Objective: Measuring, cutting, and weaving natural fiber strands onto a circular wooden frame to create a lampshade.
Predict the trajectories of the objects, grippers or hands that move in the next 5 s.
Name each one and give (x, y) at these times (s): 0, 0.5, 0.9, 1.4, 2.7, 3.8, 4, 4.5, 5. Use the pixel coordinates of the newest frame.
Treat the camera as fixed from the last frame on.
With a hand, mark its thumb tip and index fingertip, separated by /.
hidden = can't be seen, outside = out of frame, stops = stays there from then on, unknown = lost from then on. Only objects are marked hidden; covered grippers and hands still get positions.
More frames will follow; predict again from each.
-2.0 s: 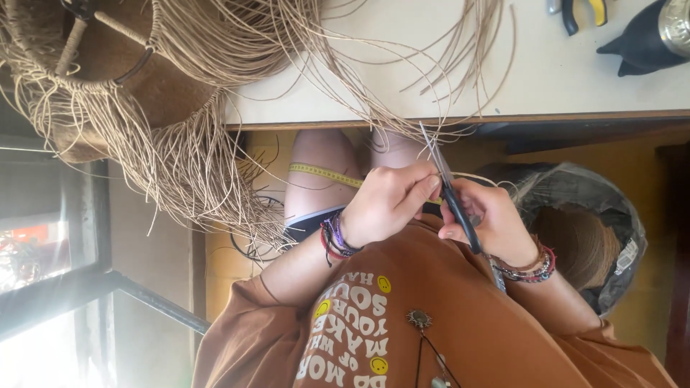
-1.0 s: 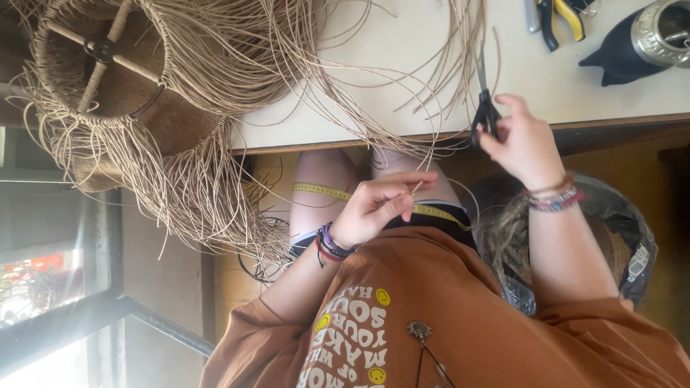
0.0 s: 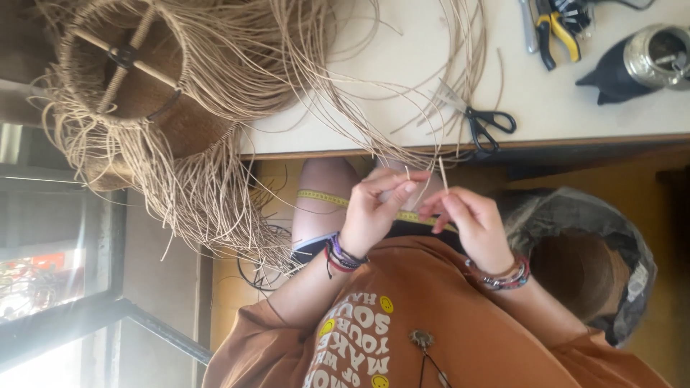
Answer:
small bunch of tan fiber strands: (408, 179) (418, 175) (394, 185) (417, 214) (404, 212) (426, 216) (433, 210) (440, 208) (428, 183)
left hand: (413, 185)/(426, 176) (421, 182)/(431, 176) (356, 154)/(374, 160) (421, 221)/(409, 214) (287, 217)/(294, 218) (434, 230)/(421, 210) (392, 219)/(401, 218) (445, 219)/(441, 193) (419, 185)/(413, 201)
right hand: (444, 195)/(423, 200) (420, 195)/(406, 213) (449, 207)/(442, 223) (420, 219)/(413, 223) (508, 222)/(499, 222) (432, 212)/(431, 216) (466, 218)/(462, 213) (453, 209)/(455, 207) (487, 141)/(498, 110)

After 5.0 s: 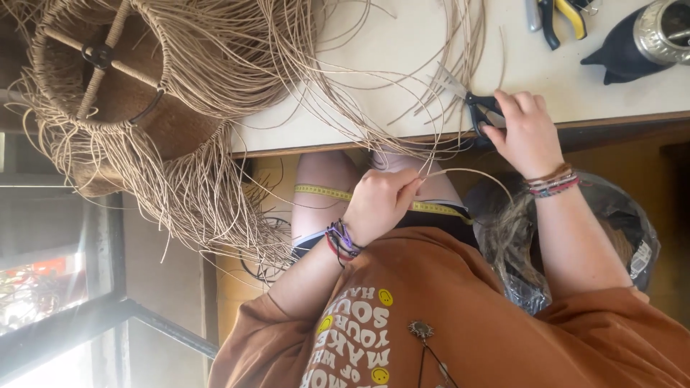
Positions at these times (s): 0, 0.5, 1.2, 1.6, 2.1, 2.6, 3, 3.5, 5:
black-handled scissors: (472, 100) (505, 109) (457, 227) (440, 208) (464, 162) (466, 78) stops
small bunch of tan fiber strands: (425, 177) (402, 171) (390, 182) (408, 201) (410, 194) (410, 194) (399, 159) (422, 168) (393, 204)
left hand: (416, 180)/(411, 196) (393, 174)/(393, 194) (388, 182)/(388, 196) (405, 204)/(399, 214) (403, 203)/(407, 219) (401, 197)/(403, 219) (397, 164)/(418, 165) (418, 176)/(439, 172) (292, 203)/(304, 203)
right hand: (486, 127)/(497, 93) (511, 131)/(525, 109) (459, 269)/(455, 248) (431, 241)/(430, 219) (455, 192)/(452, 174) (469, 100)/(468, 98) (445, 195)/(436, 199) (427, 194)/(415, 200) (513, 205)/(507, 217)

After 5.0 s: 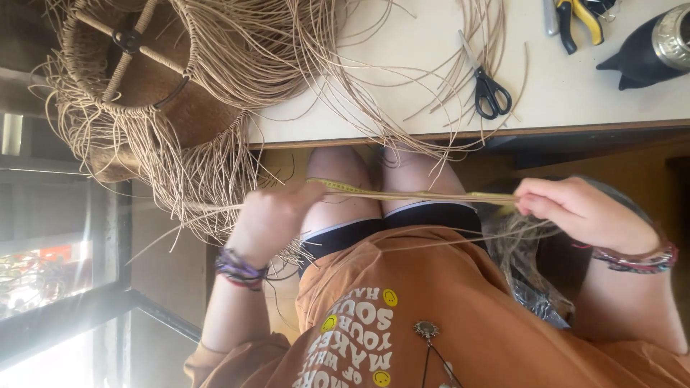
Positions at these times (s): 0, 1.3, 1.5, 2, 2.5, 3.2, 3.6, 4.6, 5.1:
black-handled scissors: (483, 78) (483, 78) (483, 78) (483, 78) (483, 78) (484, 75) (510, 167) (454, 200) (491, 95)
small bunch of tan fiber strands: (410, 196) (450, 212) (443, 201) (420, 178) (445, 201) (440, 172) (408, 156) (431, 208) (432, 202)
left hand: (311, 191)/(323, 192) (455, 221)/(444, 209) (393, 215)/(393, 212) (316, 183)/(319, 188) (467, 225)/(456, 163) (435, 176)/(432, 188) (404, 161)/(405, 172) (429, 215)/(426, 234) (425, 211)/(418, 227)
right hand: (528, 202)/(521, 214) (459, 221)/(460, 222) (501, 210)/(503, 209) (533, 185)/(530, 190) (459, 205)/(443, 198) (485, 96)/(493, 81) (501, 201)/(497, 177) (451, 231)/(446, 224) (485, 126)/(495, 91)

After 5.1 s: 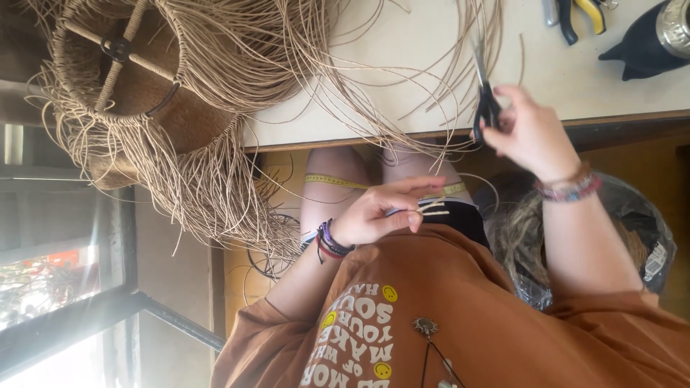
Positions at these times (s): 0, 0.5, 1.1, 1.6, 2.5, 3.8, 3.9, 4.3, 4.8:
black-handled scissors: (486, 95) (474, 79) stops
small bunch of tan fiber strands: (426, 208) (403, 200) (413, 154) (420, 152) (426, 216) (414, 192) (410, 187) (433, 198) (421, 195)
left hand: (418, 217)/(412, 233) (398, 208)/(400, 225) (414, 165)/(434, 161) (419, 164)/(436, 170) (431, 229)/(428, 185) (317, 205)/(338, 192) (296, 192)/(300, 188) (438, 230)/(432, 187) (331, 212)/(328, 211)
right hand: (481, 126)/(492, 90) (453, 167)/(439, 191) (419, 192)/(414, 209) (422, 181)/(409, 183) (433, 210)/(423, 216) (526, 202)/(525, 201) (532, 198)/(539, 202) (439, 215)/(422, 205) (518, 197)/(524, 198)

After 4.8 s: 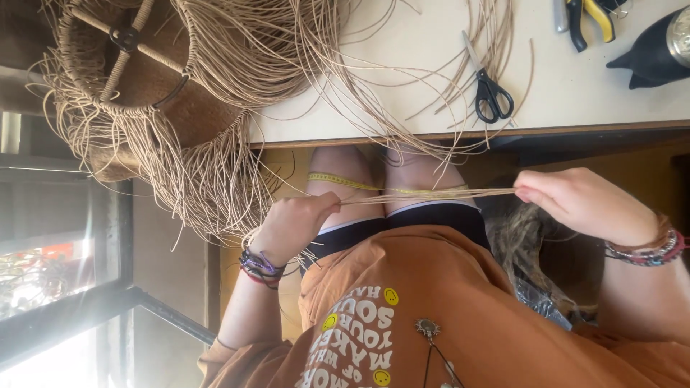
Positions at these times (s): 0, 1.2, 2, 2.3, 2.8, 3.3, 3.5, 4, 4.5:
black-handled scissors: (485, 80) (512, 140) (457, 207) (458, 198) (472, 76) (473, 83) stops
small bunch of tan fiber strands: (426, 195) (398, 158) (429, 206) (430, 194) (434, 210) (395, 152) (409, 153) (425, 160) (369, 197)
left hand: (335, 210)/(332, 209) (389, 162)/(390, 164) (421, 209)/(427, 229) (423, 199)/(429, 222) (427, 218)/(435, 238) (396, 161)/(418, 167) (411, 162)/(435, 161) (422, 166)/(445, 174) (206, 167)/(224, 161)
right hand: (523, 199)/(528, 201) (512, 169)/(504, 144) (462, 236)/(453, 232) (460, 233)/(458, 230) (482, 92)/(482, 79) (442, 198)/(432, 203) (424, 194)/(417, 203) (424, 176)/(404, 171) (488, 207)/(496, 224)

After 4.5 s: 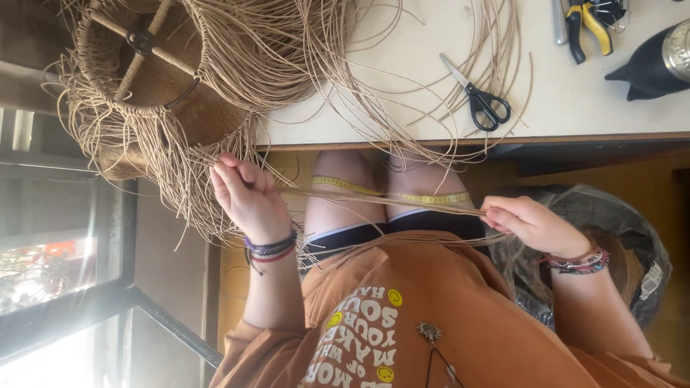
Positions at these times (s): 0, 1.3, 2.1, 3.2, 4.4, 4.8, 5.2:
black-handled scissors: (474, 94) (474, 94) (474, 94) (474, 94) (456, 205) (457, 209) (458, 200)
small bunch of tan fiber strands: (372, 199) (408, 223) (415, 211) (447, 194) (428, 195) (433, 213) (429, 202)
left hand: (215, 166)/(232, 160) (340, 220)/(345, 191) (348, 232)/(357, 207) (442, 198)/(443, 207) (416, 203)/(412, 206) (423, 219)/(417, 236) (416, 212)/(418, 231)
right hand: (488, 212)/(496, 230) (493, 223)/(495, 228) (483, 219)/(492, 220) (461, 189)/(463, 192) (453, 242)/(442, 218) (455, 238)/(450, 231) (460, 234)/(456, 229)

